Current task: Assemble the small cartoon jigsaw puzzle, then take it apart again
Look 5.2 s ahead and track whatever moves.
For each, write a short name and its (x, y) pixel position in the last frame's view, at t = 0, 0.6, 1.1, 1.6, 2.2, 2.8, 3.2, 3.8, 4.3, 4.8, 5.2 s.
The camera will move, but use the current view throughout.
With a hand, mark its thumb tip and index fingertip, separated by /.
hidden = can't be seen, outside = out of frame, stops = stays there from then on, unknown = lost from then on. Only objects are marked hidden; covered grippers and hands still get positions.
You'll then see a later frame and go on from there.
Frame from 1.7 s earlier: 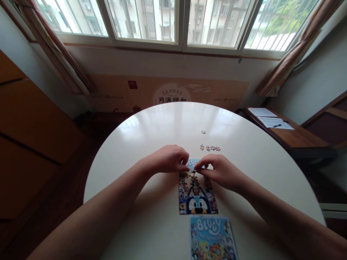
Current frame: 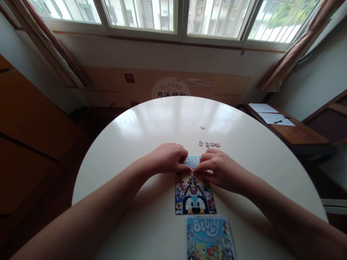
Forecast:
small jigsaw piece: (202, 128) (202, 128) (202, 128) (202, 128) (202, 128) (202, 128) (202, 128) (202, 128) (200, 128) (201, 127) (201, 148)
left hand: (189, 172)/(178, 165) (189, 169)/(182, 164) (189, 170)/(182, 164) (188, 170)/(181, 165) (194, 163)/(191, 151) unknown
right hand: (198, 174)/(195, 177) (200, 173)/(196, 177) (205, 175)/(195, 176) (206, 176)/(193, 177) (230, 132)/(224, 126) (221, 142)/(215, 138) (219, 145)/(214, 140) (213, 136)/(210, 131) (200, 127)/(205, 127) (203, 131)/(201, 128) (203, 157)/(197, 152)

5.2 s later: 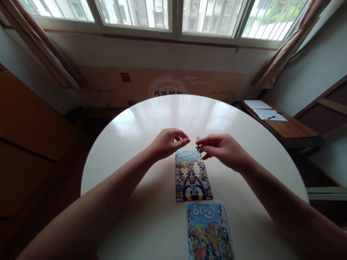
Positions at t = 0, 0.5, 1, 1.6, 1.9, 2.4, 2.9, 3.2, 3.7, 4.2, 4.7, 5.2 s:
small jigsaw piece: (197, 142) (194, 152) (194, 152) (194, 150) (197, 150) (203, 159) (197, 163) stops
left hand: (190, 141)/(189, 143) (195, 155)/(189, 160) (195, 156)/(188, 160) (194, 151)/(190, 154) (198, 153)/(194, 156) (195, 152)/(192, 147) (192, 162)/(192, 140) (192, 162)/(192, 142) (193, 162)/(192, 141) (198, 158)/(191, 138) (197, 161)/(190, 138) (198, 158)/(190, 137)
right hand: (200, 150)/(195, 146) (198, 152)/(194, 149) (199, 155)/(195, 153) (199, 155)/(197, 152) (200, 155)/(198, 153) (207, 162)/(204, 162) (202, 166)/(200, 167) (200, 165)/(197, 168) (205, 157)/(197, 158) (227, 126)/(223, 121) (202, 139)/(198, 134) (211, 139)/(207, 142)

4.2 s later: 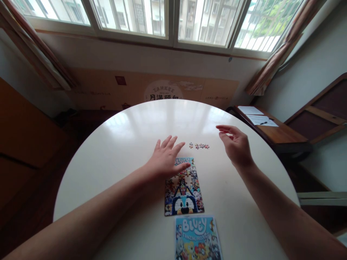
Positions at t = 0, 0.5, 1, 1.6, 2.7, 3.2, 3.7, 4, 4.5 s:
small jigsaw piece: (191, 145) (191, 145) (191, 145) (202, 160) (195, 159) (192, 170) (189, 175) stops
left hand: (190, 166)/(184, 144) (190, 170)/(183, 144) (191, 167)/(183, 144) (183, 149)/(179, 137) (194, 162)/(191, 166) (190, 170)/(188, 173) (180, 171)/(179, 171) (180, 174)/(179, 173) (185, 174)/(181, 172)
right hand: (220, 134)/(216, 128) (196, 146)/(192, 141) (204, 147)/(200, 150) (207, 164)/(202, 162) (197, 160)/(198, 156) (197, 175)/(194, 176) (195, 179)/(193, 181) (194, 179)/(193, 182) (198, 180)/(190, 184)

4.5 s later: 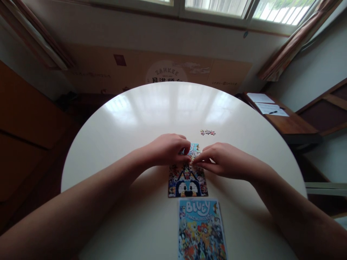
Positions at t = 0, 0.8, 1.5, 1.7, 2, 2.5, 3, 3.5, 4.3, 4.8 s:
small jigsaw piece: (202, 132) (202, 132) (202, 132) (202, 132) (202, 132) (206, 139) (210, 145) (212, 152) (201, 147) (193, 143)
left hand: (188, 159)/(184, 157) (195, 156)/(193, 131) stops
right hand: (201, 165)/(193, 169) (233, 120)/(227, 119) (219, 133)/(212, 127) (213, 132)/(207, 126) (204, 135)/(199, 130) (206, 142)/(206, 138) (210, 147)/(209, 145) (215, 153)/(214, 155) (204, 153)/(198, 150) (195, 144)/(191, 140)

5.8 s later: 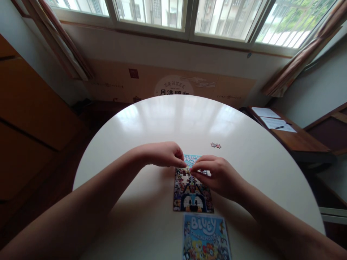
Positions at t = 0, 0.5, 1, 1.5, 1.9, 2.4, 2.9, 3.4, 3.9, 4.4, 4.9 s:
small jigsaw piece: (213, 144) (213, 144) (213, 144) (213, 144) (213, 144) (213, 144) (213, 144) (216, 148) (218, 152) (218, 156) (217, 160)
left hand: (185, 168)/(180, 169) (183, 170)/(177, 168) (183, 173)/(176, 169) (182, 172)/(176, 169) (187, 166)/(177, 167) (189, 171)/(176, 166) (188, 171)/(177, 167) (188, 171)/(177, 166) (188, 170)/(177, 167) (188, 164)/(176, 164) (187, 158)/(177, 160)
right hand: (194, 174)/(191, 175) (194, 176)/(190, 176) (195, 177)/(189, 178) (195, 179)/(189, 181) (213, 154)/(206, 150) (227, 141)/(222, 136) (215, 147)/(212, 144) (221, 151)/(213, 148) (226, 150)/(215, 147) (223, 157)/(213, 153) (223, 160)/(216, 163)

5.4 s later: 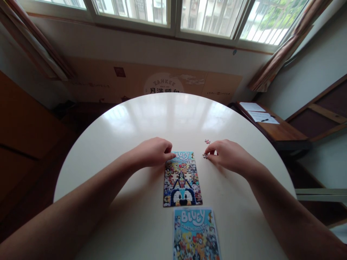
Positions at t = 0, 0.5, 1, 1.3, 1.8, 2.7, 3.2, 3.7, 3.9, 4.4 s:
small jigsaw piece: (205, 156) (204, 157) (200, 160) (197, 162) (193, 166) (186, 176) (190, 174) (189, 178) stops
left hand: (176, 157)/(166, 160) (176, 158)/(167, 160) (176, 157)/(167, 160) (176, 162)/(166, 161) (175, 162)/(166, 161) (176, 162)/(166, 161) (177, 161)/(166, 161) (187, 175)/(192, 151) (187, 176)/(192, 151) (184, 160)/(185, 142)
right hand: (210, 156)/(207, 158) (207, 159)/(207, 161) (203, 161)/(202, 162) (200, 163)/(199, 164) (197, 168)/(193, 169) (192, 180)/(186, 180) (193, 176)/(189, 177) (198, 184)/(190, 185) (197, 182)/(189, 185) (202, 169)/(193, 172)

